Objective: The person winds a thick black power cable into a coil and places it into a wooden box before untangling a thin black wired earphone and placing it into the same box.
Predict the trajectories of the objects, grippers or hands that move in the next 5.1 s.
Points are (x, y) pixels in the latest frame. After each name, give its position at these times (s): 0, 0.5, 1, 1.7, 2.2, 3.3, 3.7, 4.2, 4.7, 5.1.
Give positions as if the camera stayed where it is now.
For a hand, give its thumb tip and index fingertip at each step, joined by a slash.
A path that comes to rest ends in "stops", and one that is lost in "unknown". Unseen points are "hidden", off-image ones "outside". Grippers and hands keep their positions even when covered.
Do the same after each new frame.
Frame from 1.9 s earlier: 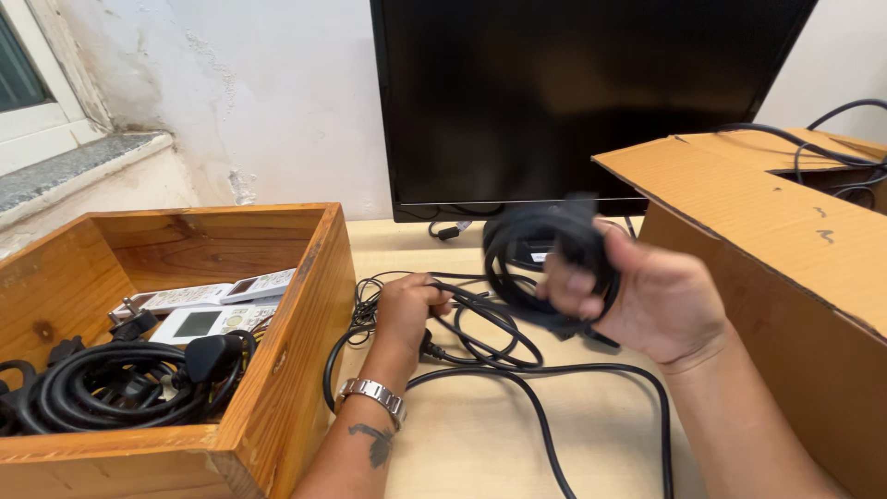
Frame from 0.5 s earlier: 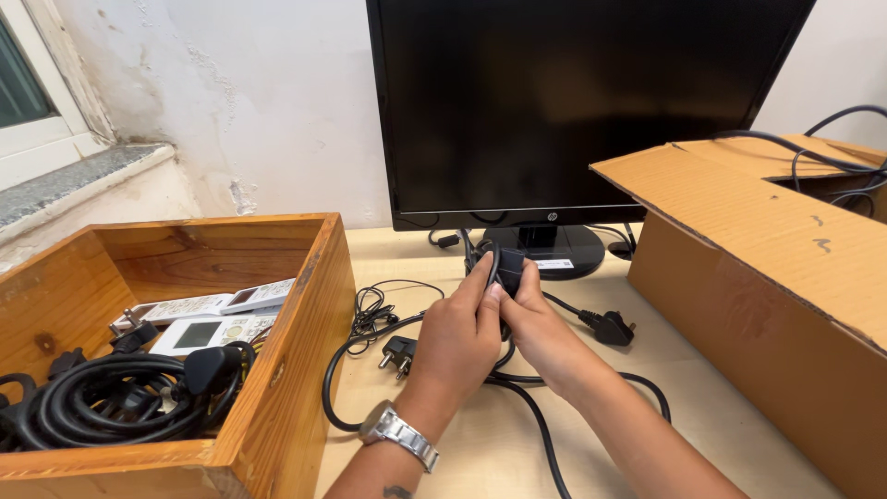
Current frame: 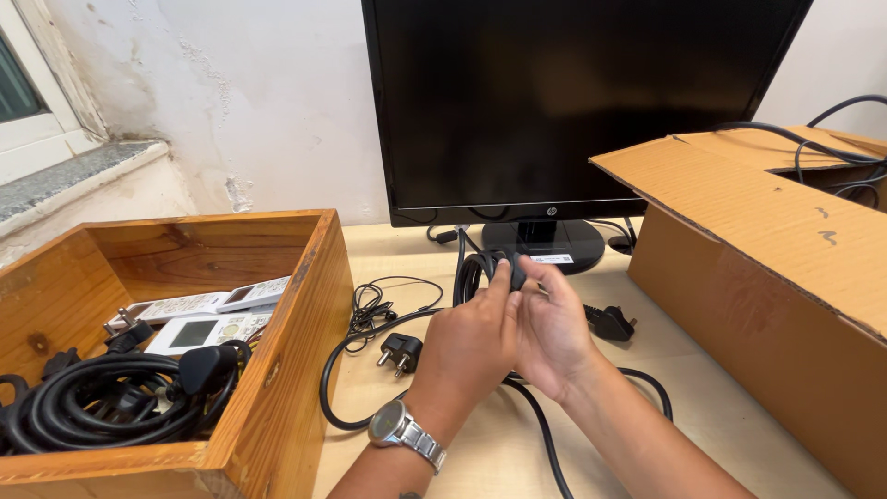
coiled thick black power cable: (485, 280) (524, 269) (534, 261) (554, 298) (532, 271) (504, 281) (502, 281) (506, 278) (492, 275) (555, 253)
left hand: (518, 300)/(505, 264) (545, 329)/(539, 305) (530, 346)/(504, 342) (487, 287)/(425, 301) (480, 259)/(480, 271) (393, 241)/(407, 260) (376, 254)/(394, 265) (495, 267)/(489, 255) (530, 303)/(514, 258) (545, 321)/(525, 330)
right hand: (526, 263)/(488, 288) (574, 239)/(541, 256) (595, 225)/(552, 233) (560, 291)/(539, 278) (523, 269)/(527, 253) (517, 268)/(505, 256) (520, 263)/(505, 254) (502, 267)/(498, 257) (542, 252)/(507, 272) (621, 210)/(582, 226)

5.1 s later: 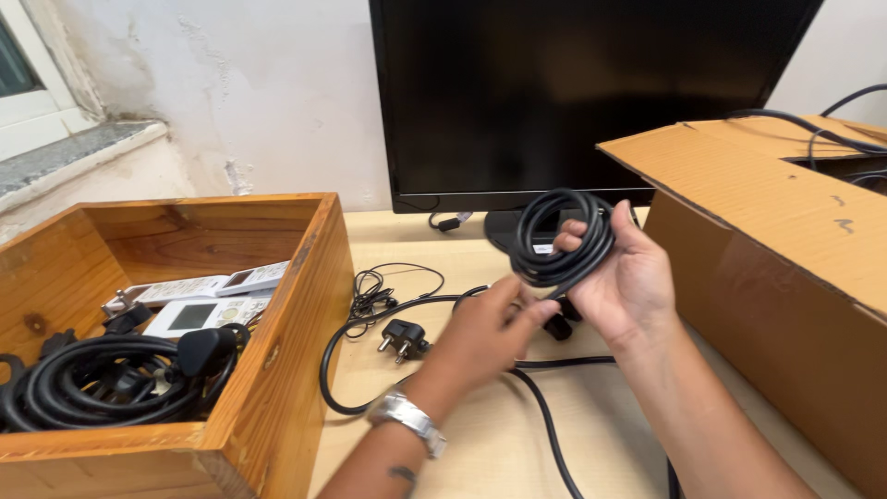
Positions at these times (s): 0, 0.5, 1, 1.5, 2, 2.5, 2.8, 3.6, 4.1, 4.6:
coiled thick black power cable: (561, 241) (542, 250) (557, 287) (555, 267) (572, 223) (531, 287) (508, 276) (534, 271) (537, 294) (499, 328)
left hand: (550, 310)/(529, 319) (516, 314)/(497, 309) (478, 304)/(452, 281) (416, 262)/(403, 272) (441, 268)/(418, 285) (452, 277)/(411, 297) (465, 260)/(450, 277) (568, 319)/(526, 256) (496, 304)/(503, 214) (507, 337)/(494, 279)
right hand: (630, 199)/(590, 214) (592, 205)/(564, 221) (583, 277)/(542, 247) (605, 246)/(563, 227) (675, 189)/(619, 196) (542, 277)/(525, 260) (508, 291)/(509, 261) (563, 228)/(527, 260) (549, 280)/(527, 278) (526, 304)/(494, 297)

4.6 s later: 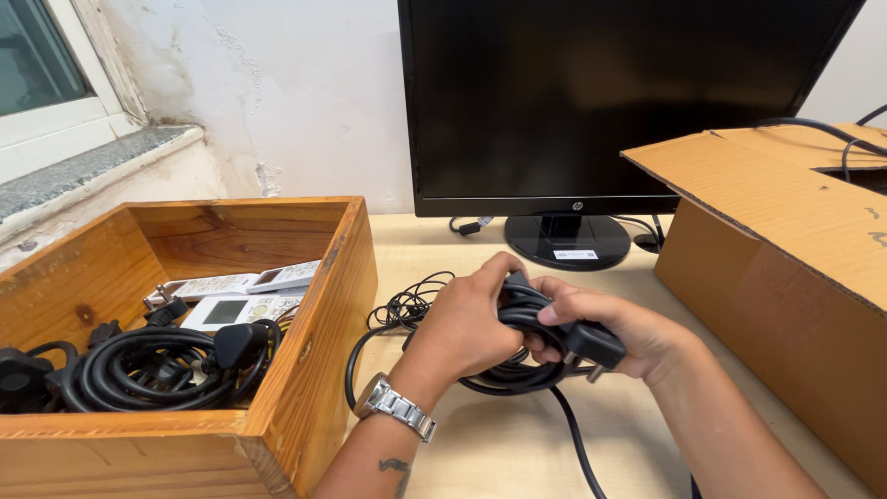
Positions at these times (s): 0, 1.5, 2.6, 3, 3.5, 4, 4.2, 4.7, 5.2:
coiled thick black power cable: (520, 333) (475, 310) (514, 296) (510, 287) (502, 279) (516, 291) (509, 287) (514, 296) (518, 293)
left hand: (528, 342)/(515, 284) (460, 280)/(445, 253) (478, 282)/(485, 228) (514, 263)/(459, 223) (490, 267)/(457, 213) (507, 295)/(480, 216) (502, 302)/(476, 213) (515, 309)/(489, 225) (509, 295)/(475, 230)
right hand: (547, 310)/(515, 302) (506, 301)/(487, 282) (546, 309)/(532, 267) (525, 292)/(523, 255) (517, 286)/(546, 199) (526, 298)/(530, 260) (534, 303)/(521, 265) (533, 290)/(522, 274) (526, 287)/(517, 272)

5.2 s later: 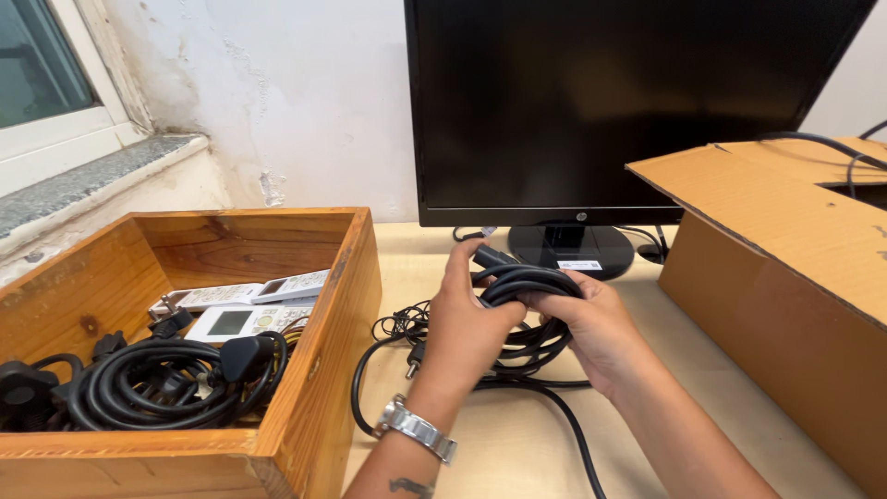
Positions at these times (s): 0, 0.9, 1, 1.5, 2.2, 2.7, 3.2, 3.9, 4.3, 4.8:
coiled thick black power cable: (527, 305) (520, 299) (513, 291) (288, 241) (248, 384) (230, 387) stops
thin black wired earphones: (405, 324) (405, 324) (405, 324) (405, 324) (405, 324) (405, 324) (405, 324) (442, 306) (450, 310) (473, 341)
left hand: (517, 307)/(483, 240) (530, 280)/(470, 243) (534, 267)/(472, 232) (315, 236)/(213, 220) (254, 439)/(179, 422) (199, 304)/(178, 300) (542, 330)/(514, 321) (446, 320)/(432, 284) (424, 289)/(422, 289) (448, 324)/(455, 319)
right hand: (533, 298)/(524, 283) (583, 253)/(535, 243) (578, 250)/(537, 236) (352, 186)/(328, 139) (309, 402)/(312, 375) (274, 347)/(285, 315) (565, 314)/(560, 299) (575, 313)/(576, 312) (579, 328)/(594, 300) (501, 354)/(490, 330)

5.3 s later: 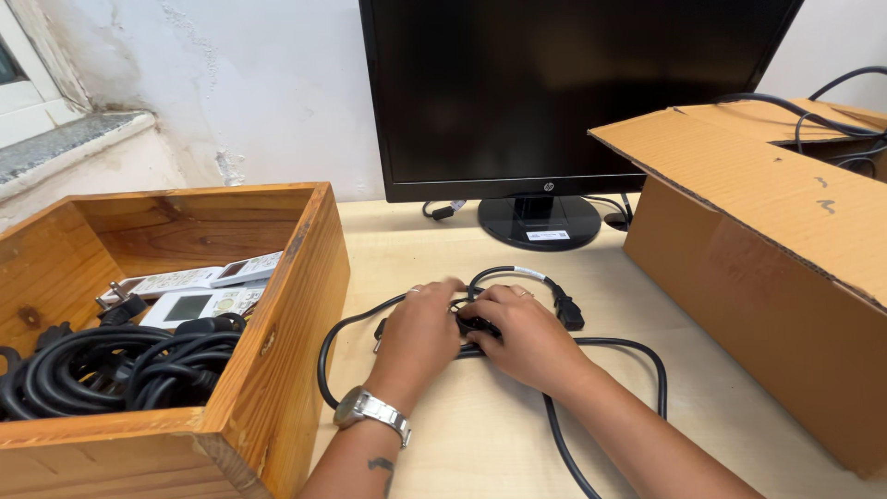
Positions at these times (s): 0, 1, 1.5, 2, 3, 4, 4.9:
thin black wired earphones: (468, 316) (472, 290) (494, 308) (472, 292) (470, 285) (477, 295) (475, 300)
left hand: (447, 313)/(459, 290) (449, 249)/(439, 267) (484, 277)/(485, 294) (450, 252)/(446, 275) (477, 282)/(456, 278) (464, 277)/(449, 268) (471, 290)/(468, 288)
right hand: (472, 337)/(464, 317) (492, 274)/(476, 284) (502, 272)/(494, 272) (494, 295)/(480, 265) (501, 280)/(497, 262) (504, 293)/(493, 287) (492, 288)/(483, 274)

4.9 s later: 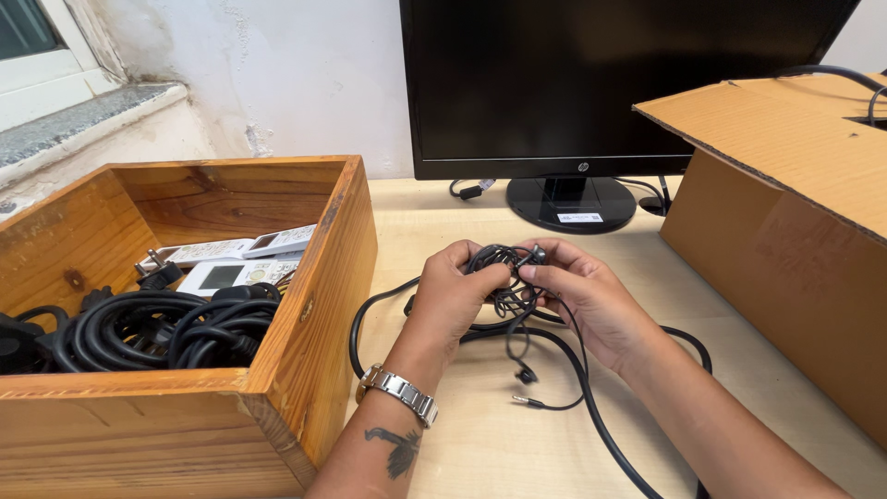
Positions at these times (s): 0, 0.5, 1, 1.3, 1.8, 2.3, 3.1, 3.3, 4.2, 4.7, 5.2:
thin black wired earphones: (509, 280) (508, 279) (504, 276) (503, 275) (515, 279) (504, 281) (493, 254) (512, 251) (520, 243) stops
left hand: (505, 270)/(501, 268) (495, 253)/(501, 266) (504, 247)/(498, 269) (506, 244)/(501, 261) (505, 252)/(517, 260) (505, 264)/(490, 259) (473, 225)/(478, 220) (491, 234)/(477, 240) (513, 258)/(492, 230) (515, 277)/(503, 246) (522, 281)/(503, 239)
right hand: (528, 269)/(517, 254) (530, 262)/(527, 248) (536, 250)/(524, 247) (525, 264)/(525, 253) (524, 261)/(532, 255) (535, 268)/(528, 255) (516, 272)/(505, 262) (536, 263)/(524, 258) (550, 252)/(535, 250) (537, 255)/(528, 249) (537, 254)/(527, 254)

